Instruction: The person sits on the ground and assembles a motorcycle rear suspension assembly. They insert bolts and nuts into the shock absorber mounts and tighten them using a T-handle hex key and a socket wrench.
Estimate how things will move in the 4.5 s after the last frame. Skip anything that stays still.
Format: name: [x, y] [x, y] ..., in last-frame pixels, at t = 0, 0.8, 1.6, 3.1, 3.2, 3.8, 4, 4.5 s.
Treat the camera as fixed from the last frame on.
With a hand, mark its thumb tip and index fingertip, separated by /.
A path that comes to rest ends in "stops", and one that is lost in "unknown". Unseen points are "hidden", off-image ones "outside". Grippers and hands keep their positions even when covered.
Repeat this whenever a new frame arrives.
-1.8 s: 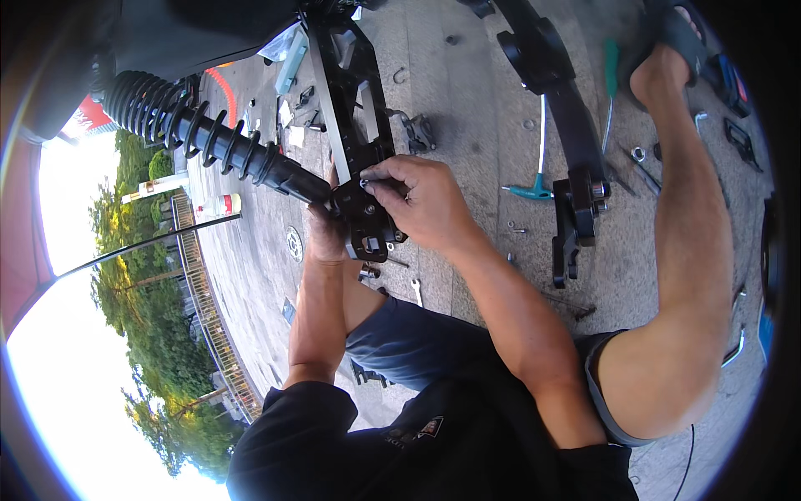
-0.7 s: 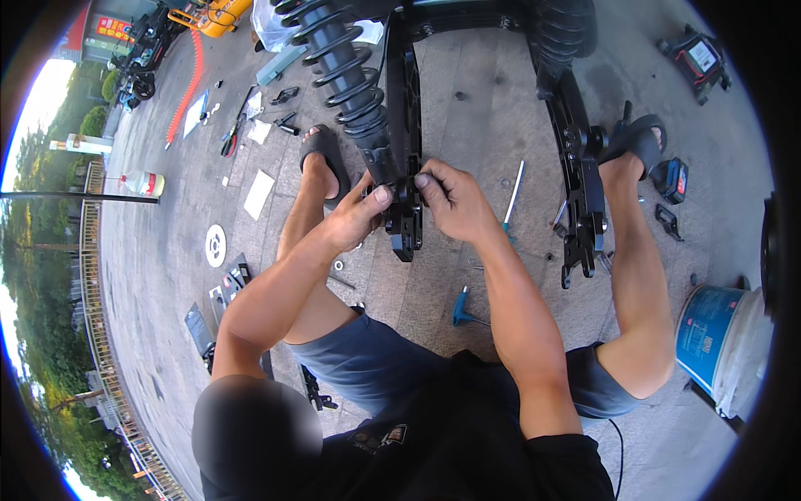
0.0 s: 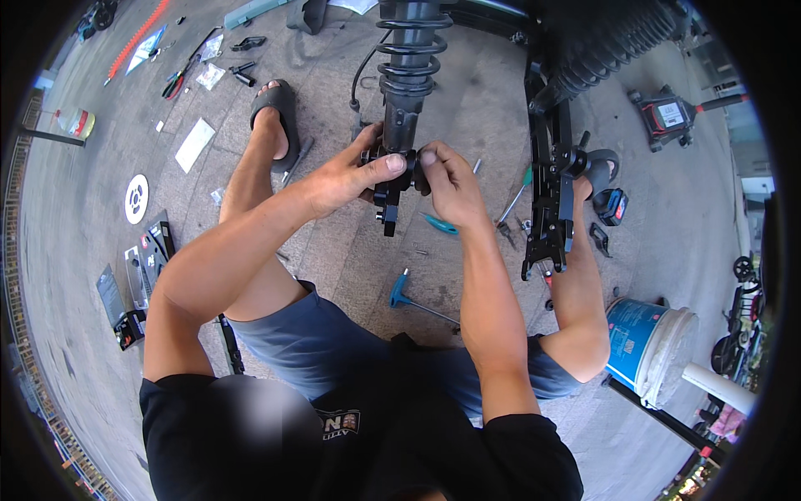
left hand: [401, 162]/[383, 129] [392, 168]/[380, 122] [260, 150]/[251, 84] [346, 426]/[338, 420] [344, 428]/[337, 421] [280, 246]/[283, 239] [369, 250]/[369, 239] [396, 245]/[398, 233]
right hand: [423, 152]/[419, 169] [424, 146]/[417, 166] [428, 251]/[436, 233] [429, 244]/[432, 228] [431, 244]/[435, 230] [403, 251]/[404, 232] [404, 250]/[409, 234] [422, 249]/[426, 244]

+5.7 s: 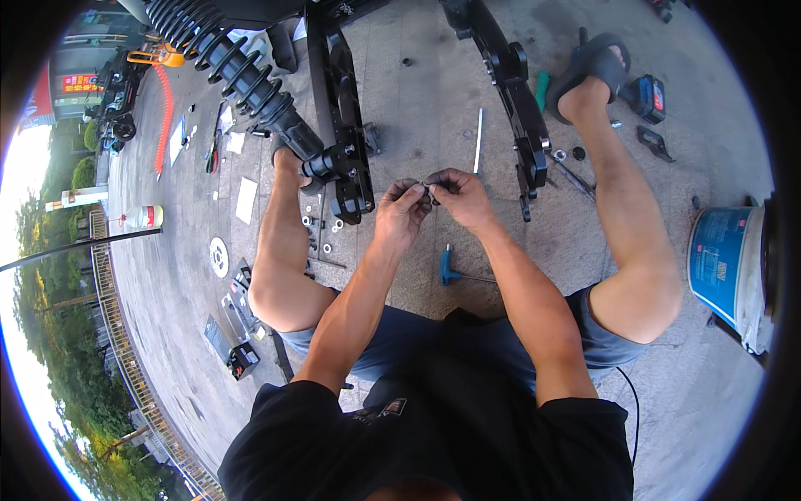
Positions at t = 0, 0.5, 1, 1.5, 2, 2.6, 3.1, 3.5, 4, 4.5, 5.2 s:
small silver bolt: [427, 188] [405, 178] [400, 170] [348, 151] hidden hidden hidden hidden hidden [377, 145] hidden
left hand: [416, 188]/[416, 185] [403, 184]/[403, 176] [392, 188]/[391, 177] [278, 173]/[318, 155] [314, 150]/[343, 134] [329, 143]/[342, 122] [333, 140]/[346, 124] [324, 135]/[343, 122] [330, 137]/[356, 128] [311, 146]/[350, 139] [300, 148]/[336, 134]
right hand: [432, 188]/[428, 184] [415, 179]/[411, 175] [409, 170]/[406, 165] [357, 165]/[356, 157] [370, 154]/[378, 158] [385, 138]/[387, 152] [390, 133]/[391, 147] [393, 129]/[396, 140] [391, 130]/[399, 141] [379, 144]/[383, 157] [379, 136]/[379, 142]

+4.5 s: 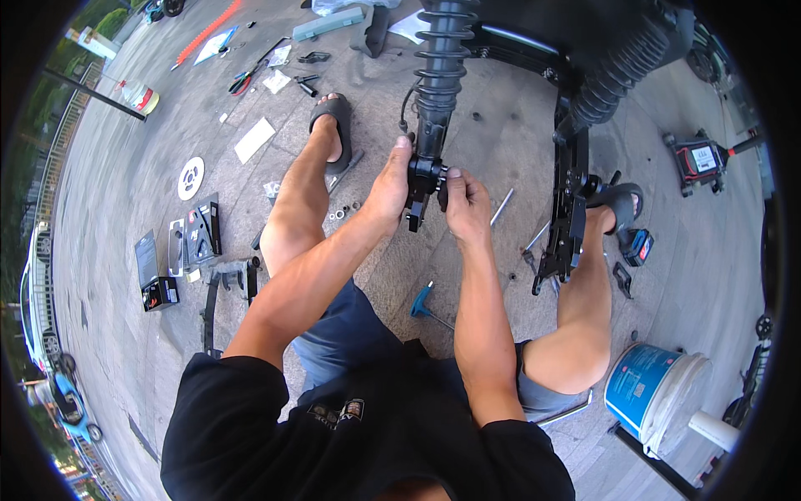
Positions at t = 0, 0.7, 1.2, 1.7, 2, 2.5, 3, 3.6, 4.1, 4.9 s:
teal T-handle hex key: [499, 210] [499, 210] [499, 210] [499, 210] [499, 210] [499, 210] [499, 210] [499, 210] [499, 210] [491, 230]
left hand: [401, 139]/[429, 155] [396, 135]/[421, 143] [398, 137]/[420, 142] [381, 169]/[394, 158] [402, 162]/[411, 155] [399, 157]/[420, 152] [384, 154]/[408, 153] [365, 152]/[390, 140] [364, 155]/[391, 158] [371, 168]/[386, 160]
right hand: [448, 174]/[441, 185] [451, 167]/[446, 172] [452, 155]/[443, 176] [451, 177]/[446, 185] [453, 173]/[448, 186] [449, 186]/[448, 195] [434, 187]/[438, 192] [420, 191]/[429, 191] [469, 259]/[473, 242] [462, 254]/[470, 236]

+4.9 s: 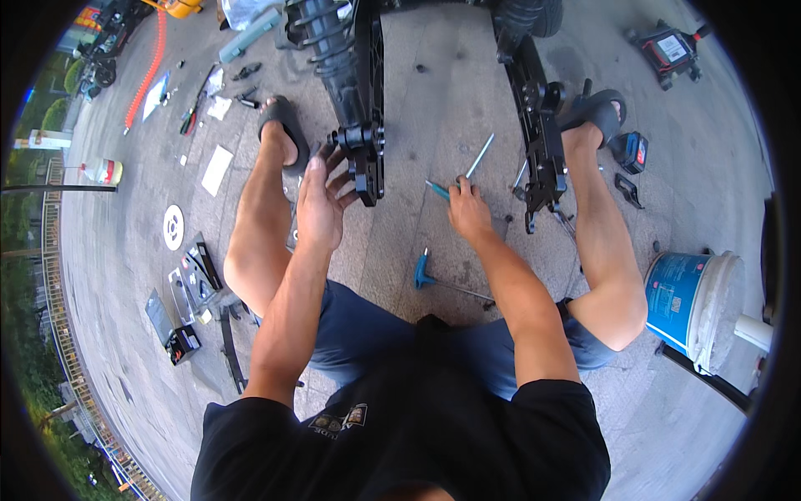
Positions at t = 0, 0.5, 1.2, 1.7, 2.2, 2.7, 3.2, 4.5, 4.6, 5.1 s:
teal T-handle hex key: [467, 178] [443, 179] [420, 149] [418, 131] [409, 132] [449, 221] [477, 227] stops
blue T-handle hex key: [429, 278] [429, 278] [429, 278] [429, 278] [429, 278] [429, 278] [434, 220] [427, 122] [437, 120] [431, 257]
left hand: [314, 158]/[332, 144] [342, 157]/[353, 155] [343, 172]/[352, 168] [340, 165]/[350, 158] [346, 157]/[357, 152] [351, 179]/[347, 169] [353, 180]/[347, 166] [339, 178]/[339, 165] stops
right hand: [451, 211]/[453, 191] [450, 177]/[451, 167] [443, 121]/[436, 137] [434, 104]/[433, 119] [429, 107]/[431, 123] [447, 228]/[453, 200] [436, 232]/[433, 211] [429, 125]/[421, 123] [430, 137]/[425, 134] [530, 215]/[541, 207]

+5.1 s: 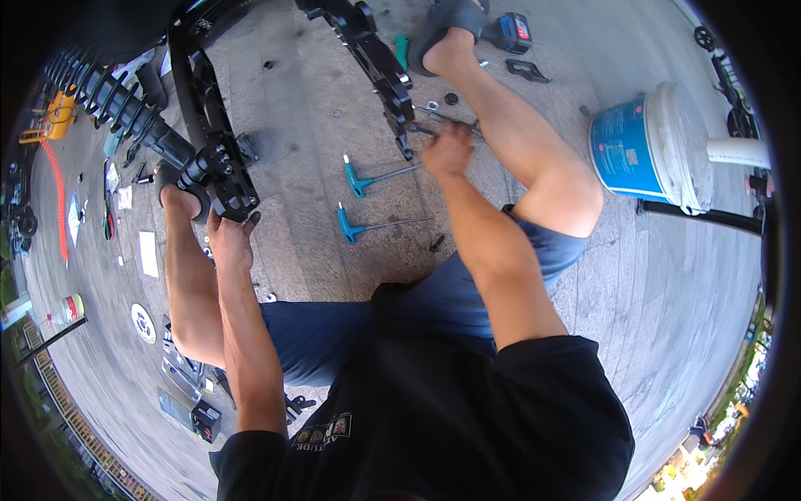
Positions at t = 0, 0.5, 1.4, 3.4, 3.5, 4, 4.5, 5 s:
blue T-handle hex key: [358, 229] [358, 229] [358, 229] [358, 229] [358, 229] [334, 225] [273, 130] [270, 115]
dark L-shaped hex key: [441, 116] [401, 120] [291, 140] [463, 194] [463, 194] [463, 194] [463, 194] hidden
left hand: [232, 204]/[228, 193] [227, 209]/[224, 199] [226, 205]/[226, 196] [181, 178]/[202, 157] [180, 177]/[198, 161] [174, 175]/[198, 154] [180, 177]/[208, 156] [190, 173]/[214, 148]
right hand: [434, 142]/[442, 128] [450, 122]/[453, 117] [284, 155]/[288, 157] [392, 188]/[394, 174] [363, 221]/[360, 202] [345, 230]/[329, 213] [275, 129]/[270, 124] [275, 108]/[270, 108]

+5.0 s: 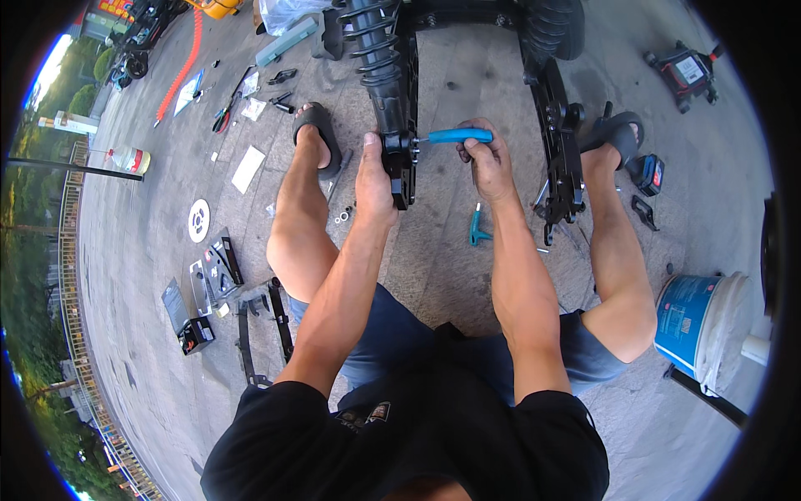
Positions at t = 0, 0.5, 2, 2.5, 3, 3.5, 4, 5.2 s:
blue T-handle hex key: [464, 139] [464, 141] [473, 153] [471, 132] [473, 150] [466, 152] [470, 148] [481, 148]
small silver bolt: [416, 140] [431, 138] [436, 140] [431, 139] [434, 136] [417, 139] [398, 140] [394, 144]
left hand: [369, 136]/[398, 130] [379, 134]/[397, 121] [377, 132]/[394, 117] [376, 133]/[395, 119] [378, 132]/[395, 118] [369, 135]/[393, 126] [347, 137]/[376, 121] [345, 142]/[367, 125]
right hand: [468, 136]/[461, 132] [462, 138]/[474, 122] [469, 200]/[450, 188] [478, 105]/[458, 91] [479, 191]/[473, 171] [476, 153]/[458, 159] [449, 154]/[443, 160] [457, 186]/[467, 138]

